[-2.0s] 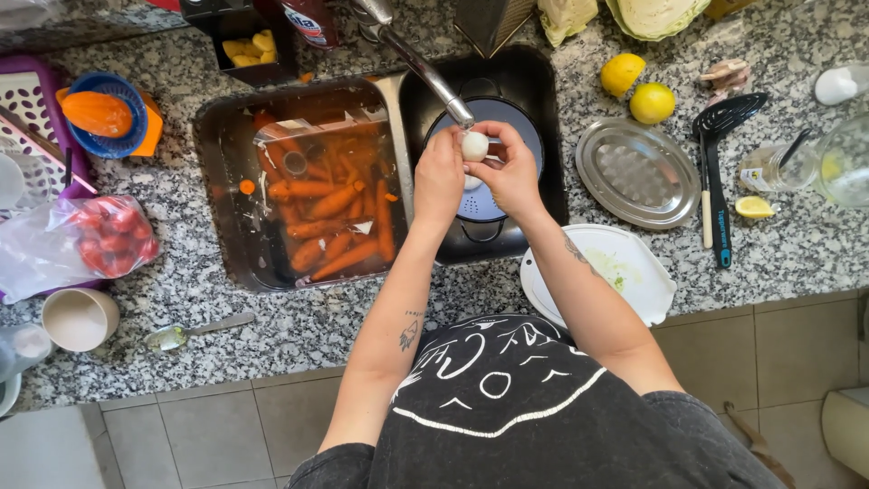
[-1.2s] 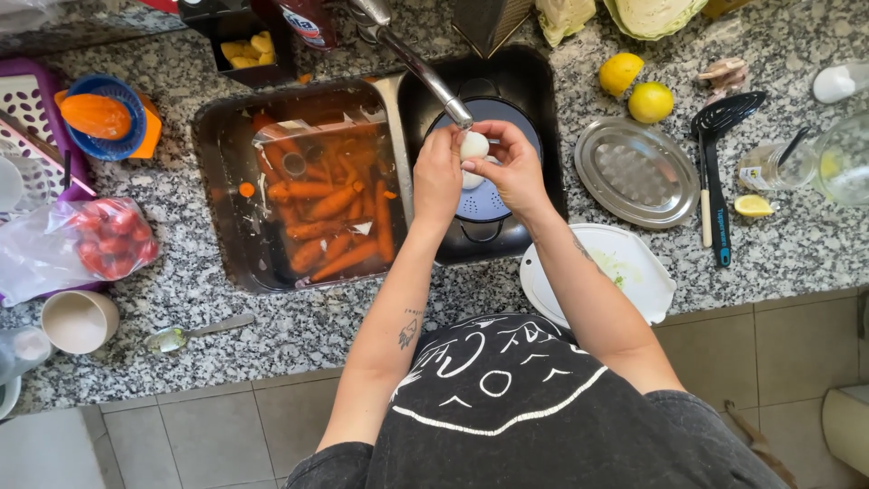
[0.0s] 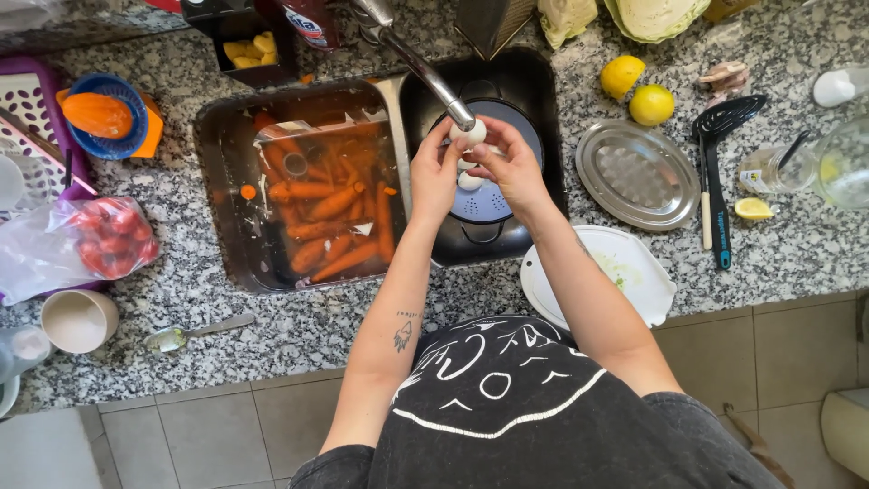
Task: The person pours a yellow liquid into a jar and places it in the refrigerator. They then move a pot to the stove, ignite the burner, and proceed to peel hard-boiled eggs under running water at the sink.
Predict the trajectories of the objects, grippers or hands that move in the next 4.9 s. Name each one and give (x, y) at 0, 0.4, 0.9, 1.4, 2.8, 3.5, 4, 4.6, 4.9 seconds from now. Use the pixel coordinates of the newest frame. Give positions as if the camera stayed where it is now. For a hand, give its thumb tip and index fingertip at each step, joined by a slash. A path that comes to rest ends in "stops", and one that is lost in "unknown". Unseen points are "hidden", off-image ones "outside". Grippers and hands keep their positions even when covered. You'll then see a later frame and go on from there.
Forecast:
white hard-boiled egg: (470, 132) (481, 140) (473, 140) (476, 141) (477, 141) (626, 156) (669, 200) stops
white hard-boiled egg: (468, 179) (468, 179) (468, 179) (468, 179) (468, 179) (478, 176) (492, 169) (473, 137) (559, 107)
left hand: (458, 138)/(449, 118) (474, 143)/(475, 126) (458, 141)/(458, 124) (464, 143)/(465, 124) (457, 126)/(459, 123) (474, 178)/(476, 162) (496, 182)/(489, 157) (472, 155)/(453, 125) (470, 160)/(452, 122)
right hand: (473, 147)/(481, 120) (474, 148)/(481, 126) (466, 144)/(468, 128) (468, 151)/(476, 127) (466, 160)/(484, 123) (606, 164)/(630, 142) (535, 162)/(540, 151) (472, 149)/(476, 121) (552, 123)/(564, 94)

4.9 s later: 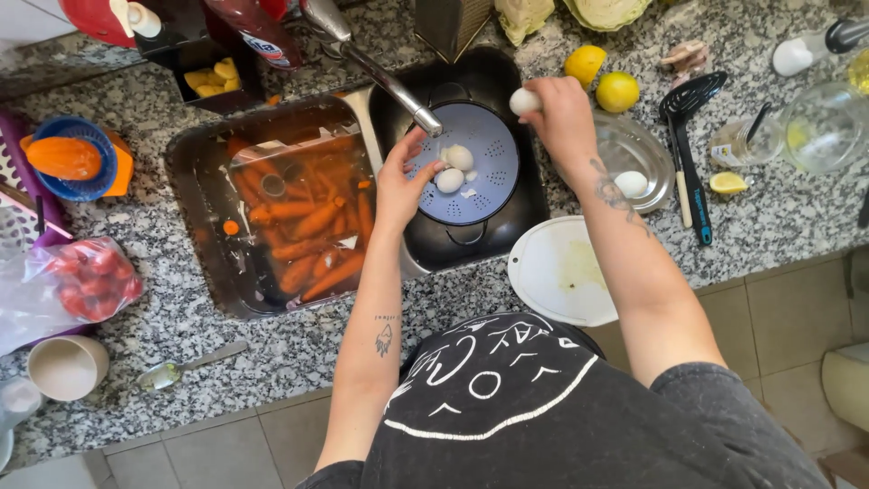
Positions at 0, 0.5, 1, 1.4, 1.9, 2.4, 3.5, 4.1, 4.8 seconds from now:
white hard-boiled egg: (524, 102) (430, 140) (437, 145) (440, 145) (441, 143) (440, 144) (439, 145) (446, 137) (443, 151)
left hand: (442, 164)/(420, 128) (426, 143)/(416, 119) (429, 145)/(422, 128) (434, 146)/(424, 133) (434, 150)/(418, 148) (430, 152)/(408, 151) (430, 151)/(414, 138) (437, 156)/(432, 156) (427, 143)/(427, 142)
right hand: (519, 118)/(527, 89) (443, 138)/(432, 130) (454, 140)/(439, 130) (455, 141)/(441, 130) (449, 147)/(445, 125) (444, 154)/(444, 129) (447, 158)/(445, 132) (459, 136)/(447, 121) (459, 140)/(440, 136)

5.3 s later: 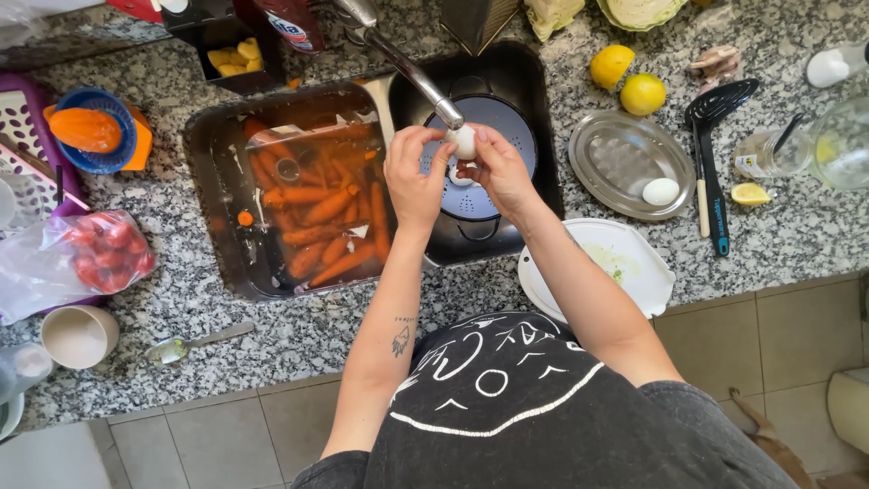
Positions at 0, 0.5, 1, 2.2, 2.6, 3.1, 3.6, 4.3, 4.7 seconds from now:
left hand: (451, 140)/(442, 134) (441, 135)/(438, 139) (444, 133)/(438, 130) (452, 139)/(453, 132) (441, 133)/(448, 126) (457, 142)/(452, 127) (431, 140)/(415, 106) (457, 141)/(441, 128) (451, 137)/(422, 142)
right hand: (480, 133)/(461, 127) (481, 134)/(458, 134) (490, 124)/(467, 128) (469, 136)/(465, 129) (474, 133)/(467, 126) (486, 122)/(448, 146) (470, 137)/(459, 123) (468, 141)/(460, 124) (461, 145)/(466, 118)

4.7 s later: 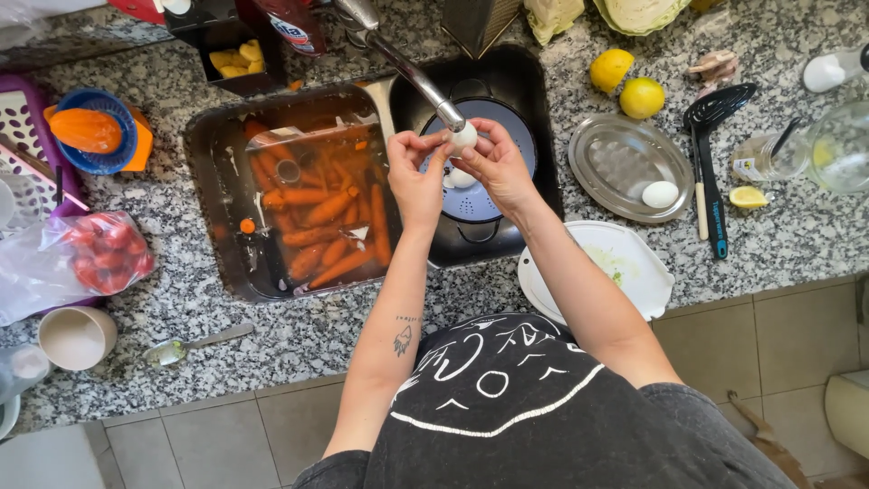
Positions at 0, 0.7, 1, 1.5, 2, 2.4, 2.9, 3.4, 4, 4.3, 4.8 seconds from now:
left hand: (453, 142)/(423, 146) (450, 140)/(438, 136) (449, 142)/(439, 122) (445, 140)/(435, 131) (454, 144)/(433, 136) (445, 140)/(422, 132) (449, 142)/(438, 125) (443, 147)/(439, 146) (455, 147)/(442, 134) (455, 146)/(441, 140) (462, 152)/(444, 130)
right hand: (462, 149)/(466, 122) (461, 149)/(462, 121) (457, 149)/(463, 115) (459, 145)/(459, 116) (463, 140)/(463, 116) (457, 146)/(464, 116) (465, 141)/(460, 120) (467, 134)/(463, 110) stops

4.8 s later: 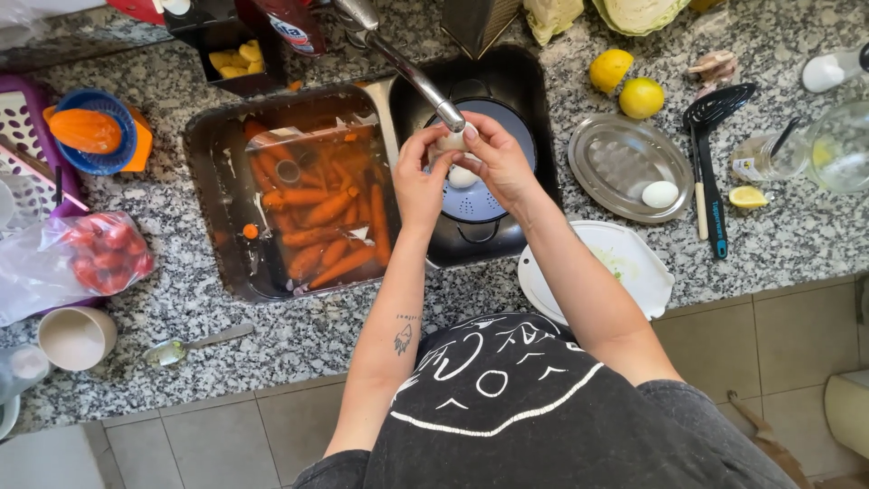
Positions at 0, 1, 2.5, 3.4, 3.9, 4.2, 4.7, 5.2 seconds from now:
white hard-boiled egg: (454, 140) (477, 136) (638, 191) stops
white hard-boiled egg: (462, 175) (462, 175) (518, 105) (545, 98) (438, 147) (457, 148) stops
left hand: (461, 151)/(443, 130) (456, 155)/(444, 129) (459, 166)/(438, 126) (458, 159)/(452, 136) (432, 140)/(436, 121) (442, 142)/(454, 118) (443, 135)/(456, 112) (446, 136)/(455, 120)
right hand: (467, 127)/(459, 116) (462, 142)/(474, 116) (523, 120)/(516, 93) (538, 110)/(555, 79) (446, 145)/(442, 143) (473, 125)/(444, 154) (483, 125)/(444, 152) (483, 126)/(444, 152)

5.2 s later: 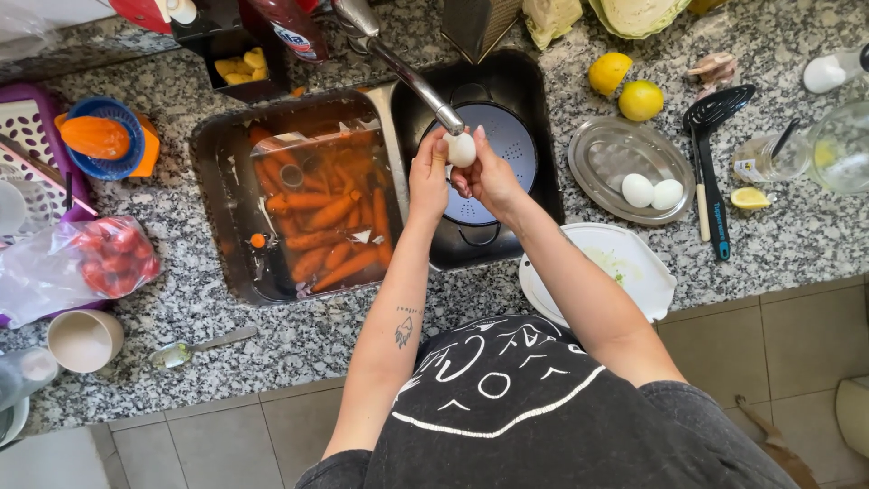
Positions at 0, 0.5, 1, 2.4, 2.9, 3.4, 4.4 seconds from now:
left hand: (445, 137)/(455, 121) (438, 138)/(448, 126) (423, 122)/(437, 121) (456, 143)/(440, 123) (448, 141)/(438, 141) (449, 138)/(438, 129) (457, 145)/(436, 117)
right hand: (483, 127)/(444, 154) (479, 130)/(446, 154) (482, 127)/(443, 151) (460, 150)/(469, 119) (464, 143)/(464, 120) (462, 147)/(463, 125) (465, 142)/(463, 114)

